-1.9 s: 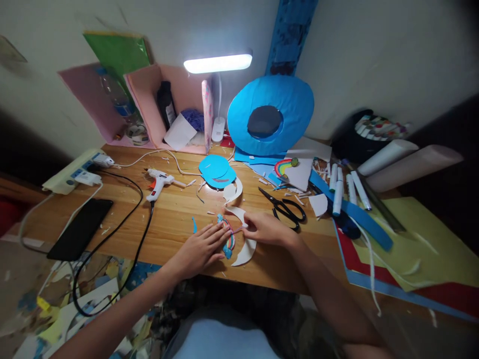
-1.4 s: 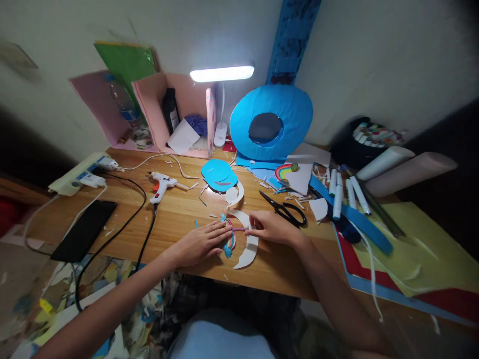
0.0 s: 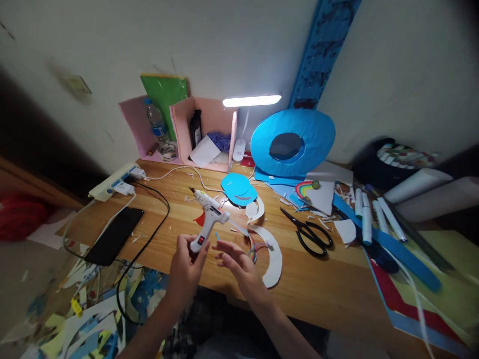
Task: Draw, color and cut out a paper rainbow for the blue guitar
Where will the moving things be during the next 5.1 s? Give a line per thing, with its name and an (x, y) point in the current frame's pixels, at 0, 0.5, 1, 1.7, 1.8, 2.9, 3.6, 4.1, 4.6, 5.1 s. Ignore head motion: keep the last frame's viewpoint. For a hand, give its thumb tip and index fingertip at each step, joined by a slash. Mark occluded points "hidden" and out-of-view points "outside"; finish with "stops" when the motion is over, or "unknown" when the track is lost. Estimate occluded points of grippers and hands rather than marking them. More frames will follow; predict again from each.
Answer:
white hot glue gun: (210, 213) (242, 234) (314, 274) (290, 267) (289, 267) (286, 264) stops
left hand: (207, 241)/(199, 240) (235, 275)/(230, 265) (253, 253)/(261, 244) (253, 254)/(255, 243) stops
right hand: (224, 254)/(218, 244) (230, 256)/(224, 249) (298, 278)/(287, 290) (281, 279)/(281, 291) stops

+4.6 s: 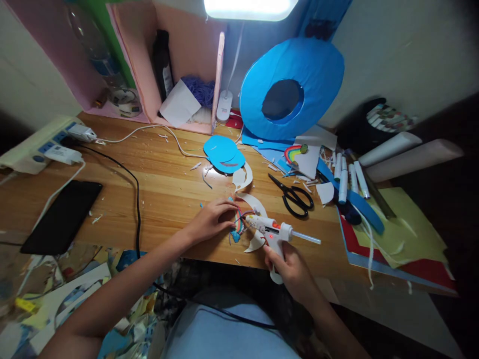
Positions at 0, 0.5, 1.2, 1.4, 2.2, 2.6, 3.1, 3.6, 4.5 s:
right hand: (265, 246)/(268, 258) (265, 245)/(268, 257) (264, 245)/(265, 254) (264, 244)/(265, 252) (264, 244)/(268, 257) (264, 244)/(264, 251) (261, 248)/(258, 246) (262, 250)/(258, 244) (263, 243)/(266, 254)

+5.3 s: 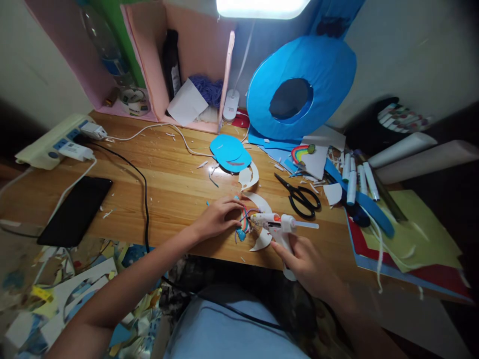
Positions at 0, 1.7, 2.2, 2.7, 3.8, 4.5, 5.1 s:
white hot glue gun: (278, 225) (292, 251) (236, 227) (171, 170) (70, 132) (60, 134) (42, 137)
paper rainbow cutout with blue clouds: (245, 219) (251, 212) (251, 212) (146, 176) (151, 180) (158, 177) (156, 173)
left hand: (245, 223)/(247, 210) (264, 289)/(260, 265) (203, 271)/(215, 257) (154, 198)/(159, 194) (48, 190)/(65, 179) (44, 182)/(59, 172) (25, 186)/(47, 176)
right hand: (271, 241)/(279, 256) (271, 264)/(250, 265) (278, 234)/(269, 226) (267, 210)/(261, 208) (154, 179)/(159, 178) (166, 182)/(159, 179) (164, 170)/(160, 173)

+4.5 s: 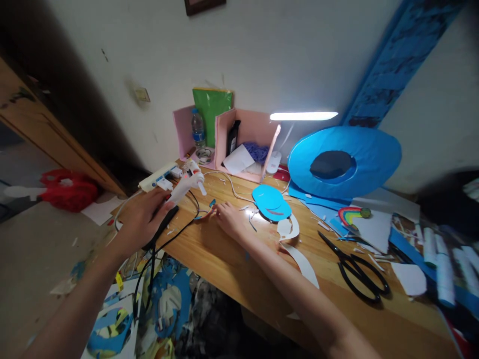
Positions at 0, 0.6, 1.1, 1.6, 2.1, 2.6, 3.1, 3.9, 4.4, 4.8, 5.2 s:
white hot glue gun: (187, 181) (180, 181) (200, 180) (213, 190) (217, 190) stops
paper rainbow cutout with blue clouds: (212, 209) (211, 206) (250, 217) (275, 243) (308, 278) (289, 270) (283, 269) (280, 277) (275, 279) stops
left hand: (173, 203)/(174, 198) (165, 203)/(168, 199) (189, 195)/(188, 195) (212, 201)/(210, 195) (277, 275)/(281, 267) (272, 276)/(272, 284) (269, 274)/(271, 280) (241, 270)/(249, 259) (278, 279)/(279, 283) (276, 280)/(277, 285) (277, 283)/(277, 290)
right hand: (218, 215)/(213, 212) (218, 205)/(215, 207) (259, 225)/(260, 229) unknown

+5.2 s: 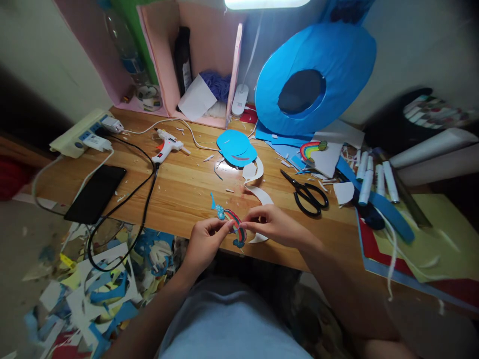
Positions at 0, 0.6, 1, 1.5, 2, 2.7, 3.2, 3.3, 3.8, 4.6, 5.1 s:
paper rainbow cutout with blue clouds: (234, 222) (235, 223) (236, 223) (230, 220) (220, 214) (218, 210) (216, 211) (214, 210) (211, 208) (210, 212) (196, 207)
left hand: (235, 223)/(237, 229) (238, 227)/(238, 229) (240, 230)/(239, 230) (231, 222)/(229, 227) (220, 216)/(219, 220) (222, 214)/(222, 217) (220, 216)/(220, 218) (221, 215)/(220, 217) (218, 212)/(217, 216) (218, 216)/(218, 226) (206, 212)/(206, 216)
right hand: (237, 226)/(243, 235) (236, 225)/(245, 236) (237, 225)/(246, 235) (238, 206)/(238, 210) (232, 195)/(230, 197) (229, 217)/(226, 217) (227, 218)/(222, 219) (226, 218)/(221, 219) (226, 217)/(221, 217) (225, 216)/(220, 219) (220, 219)/(220, 222)

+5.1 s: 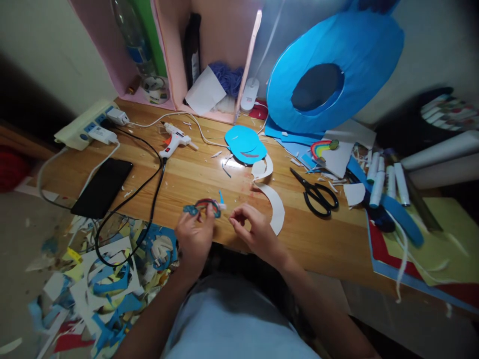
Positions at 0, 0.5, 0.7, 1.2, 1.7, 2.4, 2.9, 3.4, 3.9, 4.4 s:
paper rainbow cutout with blue clouds: (207, 204) (221, 214) (226, 215) (231, 215) (240, 212) (243, 239) (255, 214) (265, 200) (251, 208) (249, 206)
left hand: (216, 210)/(216, 214) (229, 220)/(227, 220) (235, 223)/(235, 221) (234, 230)/(233, 227) (217, 223)/(219, 228) (241, 232)/(240, 236) (132, 212)/(136, 220) unknown
right hand: (232, 218)/(231, 221) (277, 196)/(269, 193) (236, 227)/(234, 218) (237, 222)/(237, 220) (247, 220)/(247, 219) (243, 234)/(242, 237) (263, 222)/(263, 223) (271, 204)/(269, 205) (257, 214)/(258, 217) (256, 212)/(256, 217)

